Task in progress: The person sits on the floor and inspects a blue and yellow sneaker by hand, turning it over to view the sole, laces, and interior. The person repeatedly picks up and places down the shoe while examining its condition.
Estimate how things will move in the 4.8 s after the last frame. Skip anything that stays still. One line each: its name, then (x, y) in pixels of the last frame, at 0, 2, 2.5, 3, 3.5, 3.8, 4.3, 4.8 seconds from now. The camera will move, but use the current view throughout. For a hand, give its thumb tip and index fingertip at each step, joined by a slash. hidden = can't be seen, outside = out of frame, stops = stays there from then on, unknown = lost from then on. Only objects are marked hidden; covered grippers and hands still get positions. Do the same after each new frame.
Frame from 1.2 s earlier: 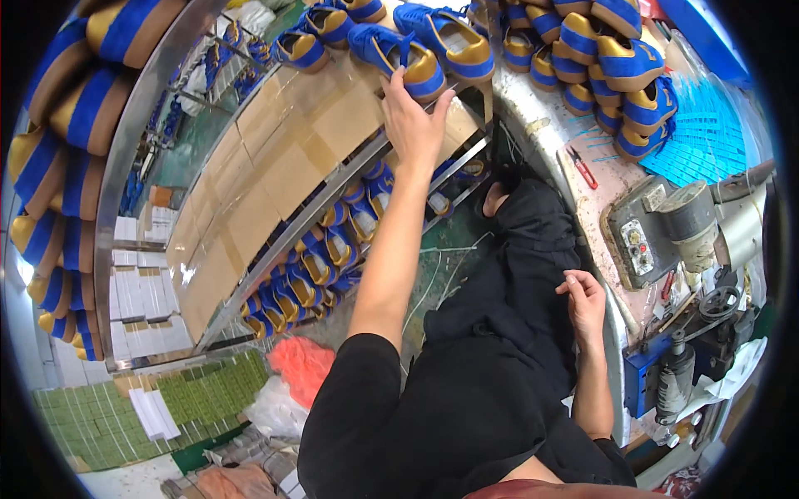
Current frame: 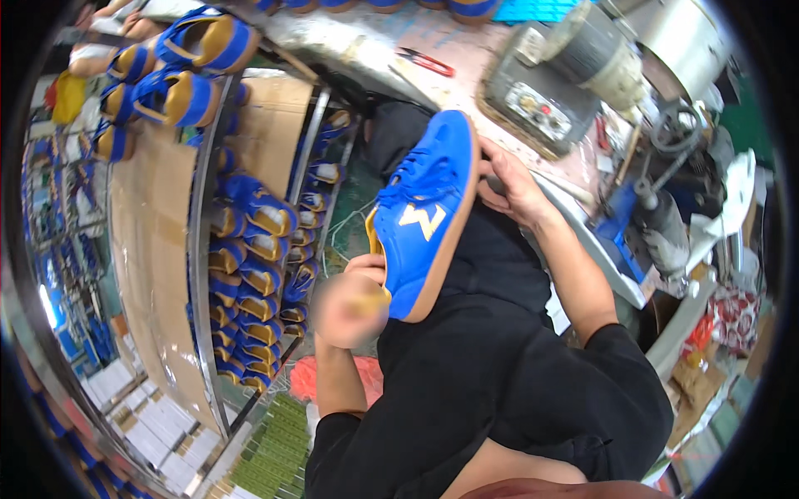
blue and yellow sneaker: (422, 215) (610, 147) (586, 132) (572, 146) (590, 153) (560, 140) (542, 111) (546, 138)
small gray eraser block: hidden (662, 214) (648, 206) (646, 204) (657, 206) (644, 184) (634, 155) (630, 187)
left hand: (388, 321)/(371, 301) (494, 65)/(505, 53) (445, 48)/(467, 31) (404, 119)/(416, 62) (445, 123)/(447, 68) (379, 165)/(375, 85) (351, 123)/(347, 55) (401, 157)/(362, 78)
right hand: (493, 154)/(463, 146) (697, 199)/(663, 168) (678, 184)/(652, 153) (677, 182)/(645, 138) (687, 184)/(659, 145) (665, 155)/(640, 117) (656, 122)/(624, 87) (649, 161)/(626, 112)

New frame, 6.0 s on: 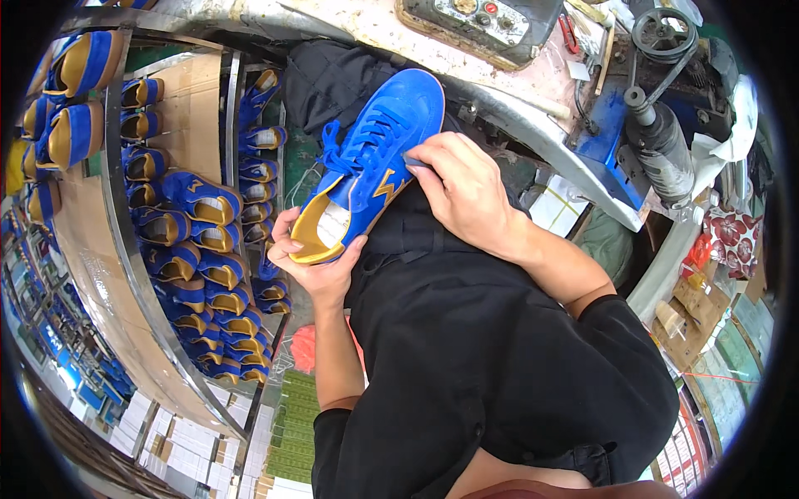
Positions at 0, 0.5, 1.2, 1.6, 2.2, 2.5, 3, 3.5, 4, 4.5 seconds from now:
blue and yellow sneaker: (368, 165) (372, 164) (491, 131) (524, 131) (538, 113) (540, 95) (430, 105) (401, 49) (367, 54) (413, 61)
small gray eraser block: (416, 161) (471, 142) hidden hidden hidden hidden hidden hidden hidden hidden
left hand: (364, 238)/(297, 238) (362, 239)/(297, 238) (412, 331)/(292, 270) (457, 358)/(334, 317) (483, 403)/(307, 291) (471, 395)/(286, 208) (271, 337)/(224, 187) (95, 407)/(90, 192) (96, 428)/(64, 255) (117, 389)/(95, 206)
right hand: (421, 170)/(419, 158) (470, 146)/(473, 134) (633, 98)/(523, 15) (665, 54)/outside (630, 3)/outside (633, 17)/outside (589, 29)/(513, 12) (616, 5)/outside (606, 10)/outside (650, 41)/outside

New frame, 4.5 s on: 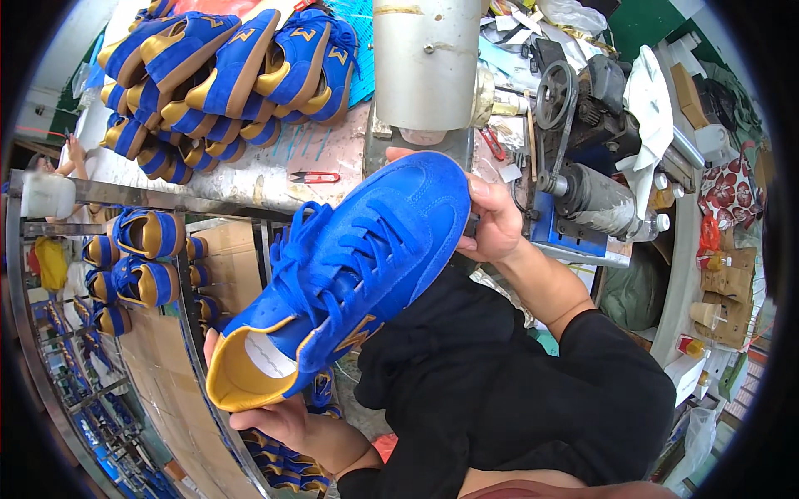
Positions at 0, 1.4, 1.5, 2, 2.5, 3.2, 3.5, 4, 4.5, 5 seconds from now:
blue and yellow sneaker: (347, 274) (396, 268) (399, 268) (424, 231) (399, 205) (415, 184) (433, 176) (466, 191) (460, 188) (408, 185)
small gray eraser block: hidden hidden hidden (548, 209) (527, 194) (546, 196) (566, 200) (588, 211) (586, 214) (549, 201)
left hand: (222, 427)/(205, 339) (357, 357)/(321, 324) (352, 358)/(309, 313) (352, 324)/(263, 235) (284, 289)/(218, 201) (272, 220)/(253, 160) (301, 199)/(283, 140) (361, 228)/(316, 138) (333, 213)/(304, 144) (249, 217)/(254, 163)
right hand: (475, 180)/(396, 160) (513, 175)/(456, 193) (525, 180)/(469, 202) (571, 163)/(513, 160) (549, 146)/(485, 154) (570, 148)/(511, 154) (592, 160)/(538, 162) (618, 173)/(575, 176) (611, 178)/(564, 159) (563, 158)/(518, 141)

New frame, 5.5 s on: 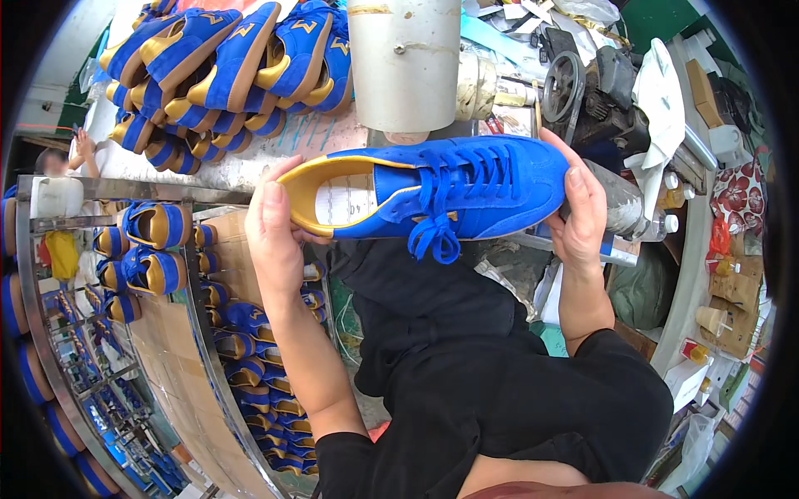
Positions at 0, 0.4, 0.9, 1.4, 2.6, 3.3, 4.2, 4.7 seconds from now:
blue and yellow sneaker: (422, 190) (429, 233) (436, 219) (418, 209) (418, 292) (419, 288) (419, 259) (409, 234)
left hand: (276, 182)/(302, 161) (341, 259)/(327, 205) (355, 280)/(306, 182) unknown
right hand: (574, 163)/(542, 140) (551, 181)/(528, 163) (579, 176)/(543, 160) (561, 167)/(524, 151) (494, 223)/(474, 202) (482, 227)/(465, 211) (525, 165)/(488, 157) (530, 143)/(490, 138)

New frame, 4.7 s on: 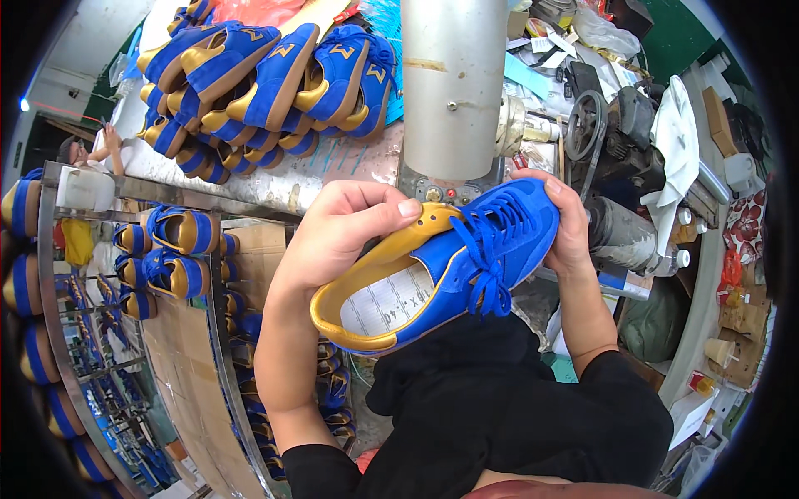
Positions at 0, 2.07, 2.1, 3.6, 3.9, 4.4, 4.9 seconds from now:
blue and yellow sneaker: (437, 264) (452, 353) (452, 352) (449, 354) (446, 353) (427, 361) (383, 379)
small gray eraser block: hidden (494, 343) (493, 344) (484, 351) (540, 276) (510, 264) hidden
left hand: (413, 205)/(420, 223) (464, 388)/(461, 363) (465, 388)/(462, 363) (466, 378)/(460, 353) (466, 378)/(452, 346) (424, 398)/(378, 359) (407, 411)/(343, 375)
right hand: (553, 182)/(516, 176) (497, 353)/(499, 335) (496, 354)/(499, 335) (489, 360)/(492, 351) (534, 289)/(539, 267) (516, 258)/(507, 265) (481, 247)/(478, 243)

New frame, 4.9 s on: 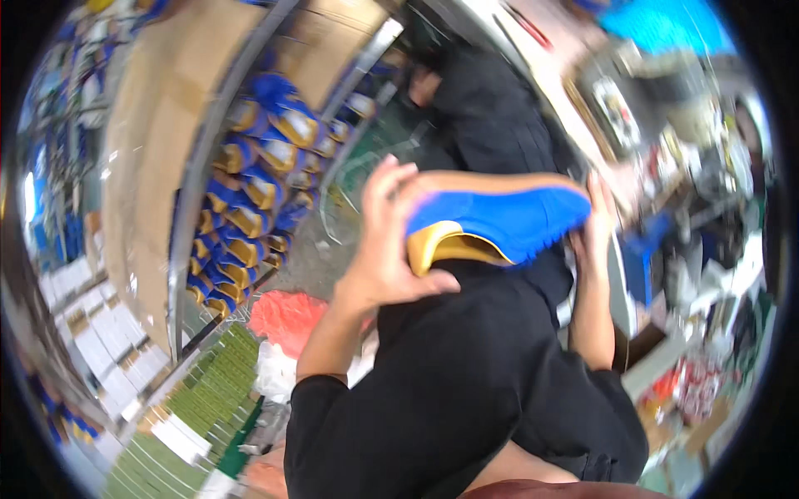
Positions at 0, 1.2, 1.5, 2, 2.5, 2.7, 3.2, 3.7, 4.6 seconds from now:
blue and yellow sneaker: (493, 222) (214, 4) stops
blue and yellow sneaker: hidden hidden (254, 123) (491, 175) (575, 176) (611, 181) (660, 169) (655, 158) (684, 172)
left hand: (455, 283)/(425, 186) (276, 109)/(254, 109) (260, 134)/(242, 133) (419, 263)/(402, 246) (482, 205)/(453, 105) (520, 195)/(492, 87) (594, 151)/(548, 31) (604, 108)/(553, 24) (677, 126)/(617, 54)
right hand: (597, 175)/(587, 169) (533, 168)/(527, 163) (520, 176)/(514, 167) (576, 148)/(531, 122) (648, 224)/(619, 163) (665, 240)/(647, 180) (694, 250)/(683, 183) (701, 252)/(679, 179) (727, 232)/(691, 194)

